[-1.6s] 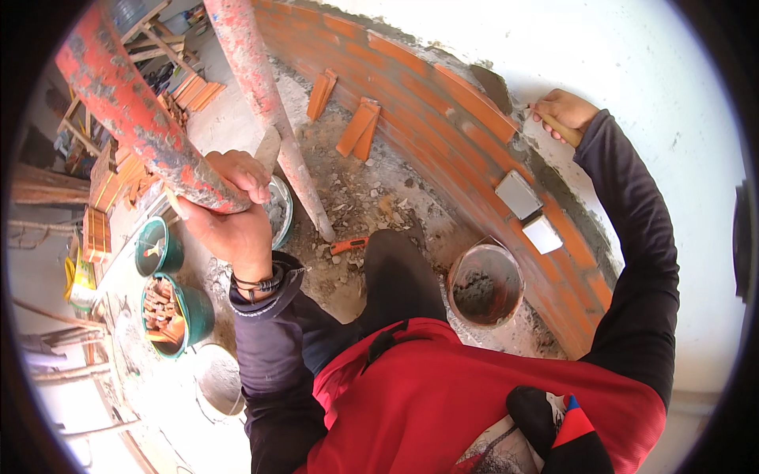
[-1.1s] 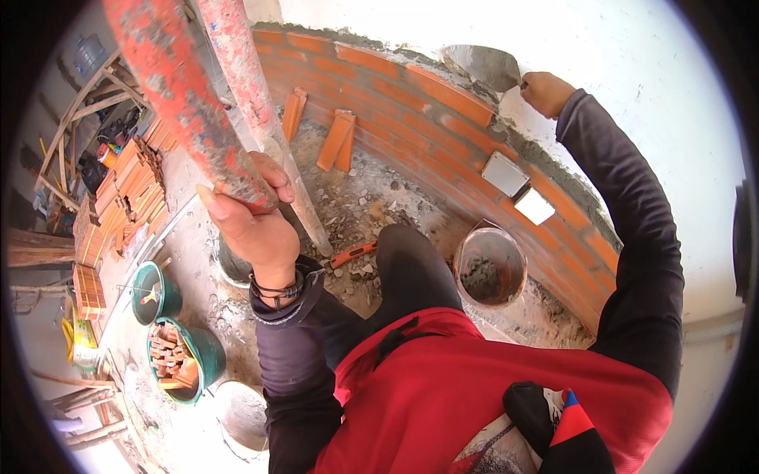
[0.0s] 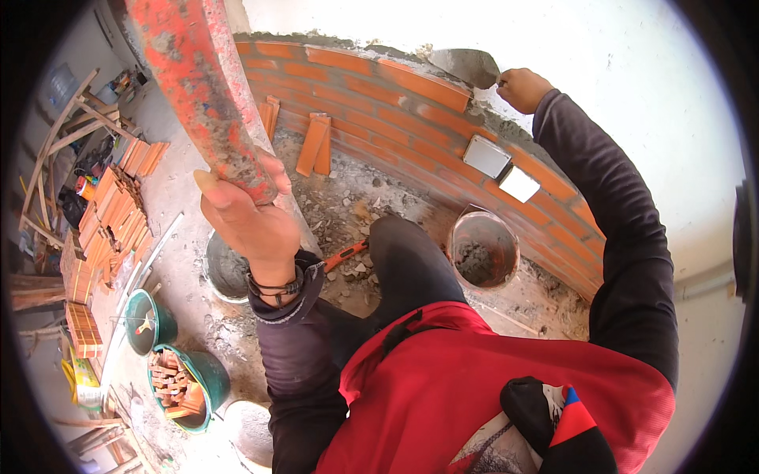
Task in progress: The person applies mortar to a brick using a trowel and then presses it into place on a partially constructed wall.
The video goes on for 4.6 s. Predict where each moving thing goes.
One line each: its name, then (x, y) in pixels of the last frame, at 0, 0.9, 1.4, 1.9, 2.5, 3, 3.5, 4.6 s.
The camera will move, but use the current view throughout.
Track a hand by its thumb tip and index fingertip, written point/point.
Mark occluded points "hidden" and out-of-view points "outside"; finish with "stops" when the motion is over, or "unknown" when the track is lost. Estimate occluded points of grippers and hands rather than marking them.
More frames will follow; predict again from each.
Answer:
metal trowel with wooden handle: (477, 70) (466, 77) (475, 71) (397, 96) (348, 135) (345, 132) (323, 197) (372, 129)
left hand: (189, 195)/(261, 150) (192, 197)/(249, 156) (188, 204)/(245, 157) (175, 229)/(248, 183) (163, 242)/(231, 209) (167, 237)/(230, 201) (440, 103)/(415, 89) (429, 114)/(409, 87)
right hand: (502, 89)/(504, 89) (489, 94)/(491, 91) (497, 91)/(498, 86) (434, 119)/(431, 109) (388, 125)/(377, 121) (384, 135)/(377, 129) (372, 205)/(367, 199) (411, 138)/(408, 122)

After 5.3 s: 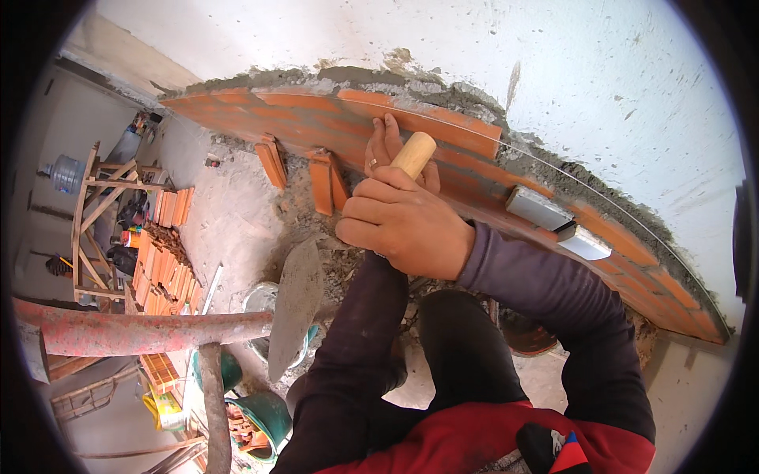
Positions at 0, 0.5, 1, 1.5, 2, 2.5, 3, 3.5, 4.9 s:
metal trowel with wooden handle: (311, 267) (319, 231) (322, 237) (324, 235) (355, 224) (509, 252) (531, 261) (473, 271) (569, 307)
orange mortar bucket with wire handle: (529, 328) (529, 328) (529, 328) (529, 328) (529, 328) (529, 328) (529, 328) (529, 328) (514, 355)
right hand: (372, 238)/(355, 235) (382, 213)/(367, 205) (389, 215)/(361, 201) (388, 209)/(365, 198) (417, 249)/(411, 230) (512, 304)/(518, 295) (521, 308)/(525, 299) (497, 323)/(499, 312) (602, 337)/(606, 329)

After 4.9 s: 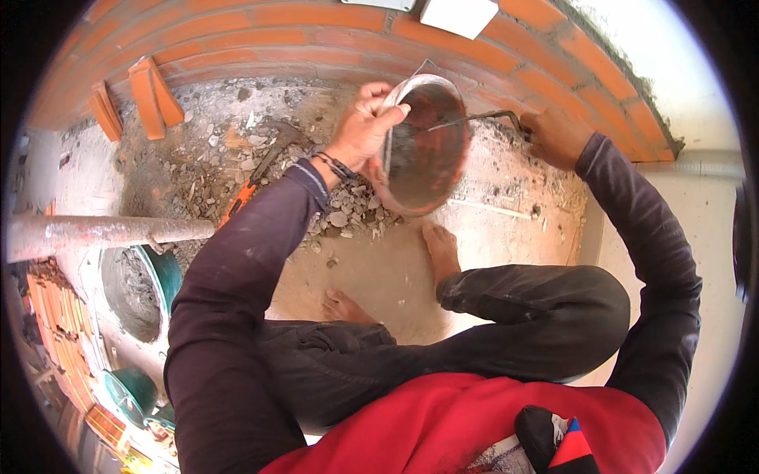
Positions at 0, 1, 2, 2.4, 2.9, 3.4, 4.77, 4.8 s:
metal trowel with wooden handle: (472, 117) (408, 146) (419, 147) (418, 154) (412, 142) (381, 129) (412, 161) (413, 145)
orange mortar bucket with wire handle: (419, 146) (381, 134) (403, 140) stops
left hand: (403, 107)/(404, 114) (338, 106)/(349, 108) (370, 114)/(371, 124) (377, 117)/(374, 129) (354, 112)/(361, 112) (368, 116)/(374, 117) stops
right hand: (535, 141)/(535, 130) (442, 180)/(449, 176) (441, 178)/(449, 183) (437, 186)/(447, 192) (435, 181)/(440, 178) (422, 175)/(422, 159) (453, 190)/(454, 190) (447, 186)/(450, 192)

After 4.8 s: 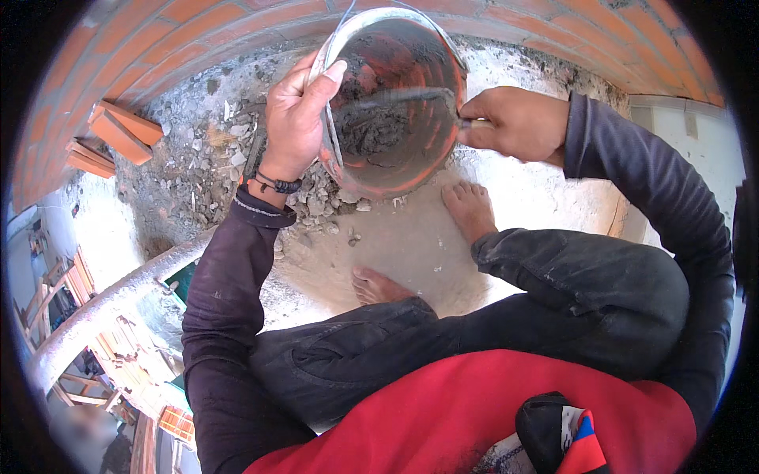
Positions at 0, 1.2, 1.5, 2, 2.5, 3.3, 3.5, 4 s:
metal trowel with wooden handle: (415, 95) (417, 111) (412, 129) (435, 111) (401, 139) (444, 113) (429, 106) (449, 99)
orange mortar bucket with wire handle: (390, 104) (392, 104) (400, 109) (404, 113) (390, 108) (407, 118) stops
left hand: (341, 71)/(352, 78) (350, 78)/(358, 87) (373, 83)/(375, 88) (374, 87)/(375, 88) (350, 80)/(358, 87) (400, 95)/(395, 96) (394, 96)/(392, 99) (390, 85)/(389, 90)
right hand: (469, 145)/(475, 148) (476, 126)/(479, 117) (448, 124)/(472, 138) (475, 105)/(500, 108) (447, 145)/(468, 152) (476, 117)/(507, 134) (462, 107)/(493, 128) (484, 104)/(509, 109)

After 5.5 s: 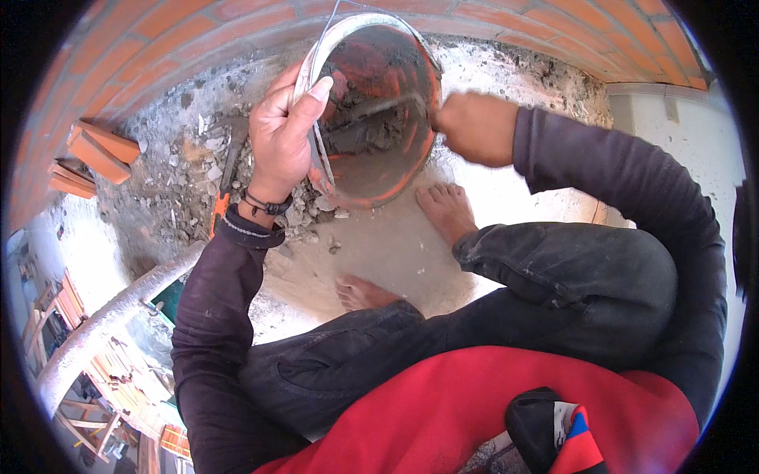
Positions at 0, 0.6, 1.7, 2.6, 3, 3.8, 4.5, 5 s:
metal trowel with wooden handle: (389, 105) (383, 76) (376, 76) (414, 113) (385, 130) (418, 88) (395, 115) (410, 115)
orange mortar bucket with wire handle: (374, 113) (361, 103) (359, 102) (375, 115) (366, 111) (370, 121) (356, 112) (375, 116)
left hand: (320, 88)/(328, 99) (298, 73)/(309, 58) (285, 77)/(300, 59) (338, 85)/(343, 92) (319, 90)/(330, 95) (345, 95)/(347, 98) (307, 84)/(319, 90) (354, 94)/(356, 94)
right hand: (456, 133)/(444, 116) (440, 123)/(436, 114) (426, 130)/(431, 124) (450, 112)/(474, 122) (435, 146)/(430, 138) (457, 90)/(485, 92) (452, 131)/(459, 117) (446, 110)/(477, 121)

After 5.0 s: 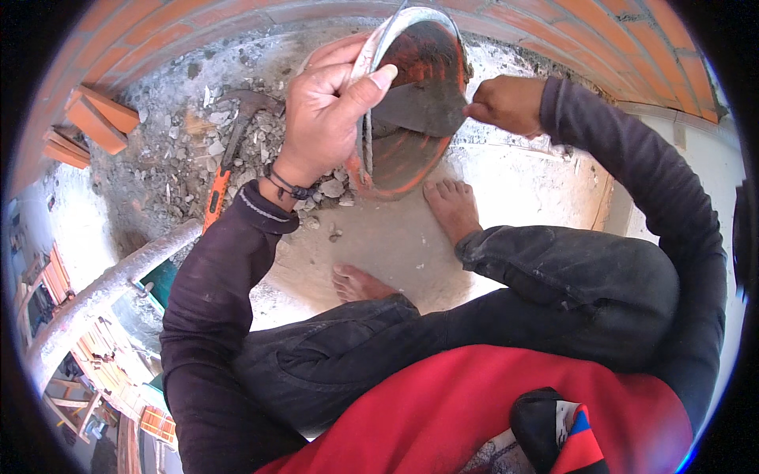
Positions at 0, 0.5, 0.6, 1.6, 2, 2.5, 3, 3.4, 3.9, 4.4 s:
metal trowel with wooden handle: (429, 108) (431, 77) (445, 64) (413, 138) (430, 104) hidden hidden hidden hidden hidden
orange mortar bucket with wire handle: (403, 104) (395, 105) (394, 102) (385, 92) (360, 84) (364, 82) (363, 82) (364, 82) (364, 82) (376, 81)
left hand: (386, 78)/(385, 79) (372, 74)/(374, 72) (366, 69)/(371, 67) (328, 57)/(341, 50) (280, 66)/(297, 50) (289, 62)/(304, 53) (292, 60)/(308, 50) (292, 55)/(310, 46) (297, 52)/(312, 49) (317, 38)/(330, 46)
right hand: (467, 108)/(495, 122) (484, 99)/(500, 91) (508, 94)/(511, 81) (475, 125)/(477, 117) (488, 138)/(492, 126) outside unknown

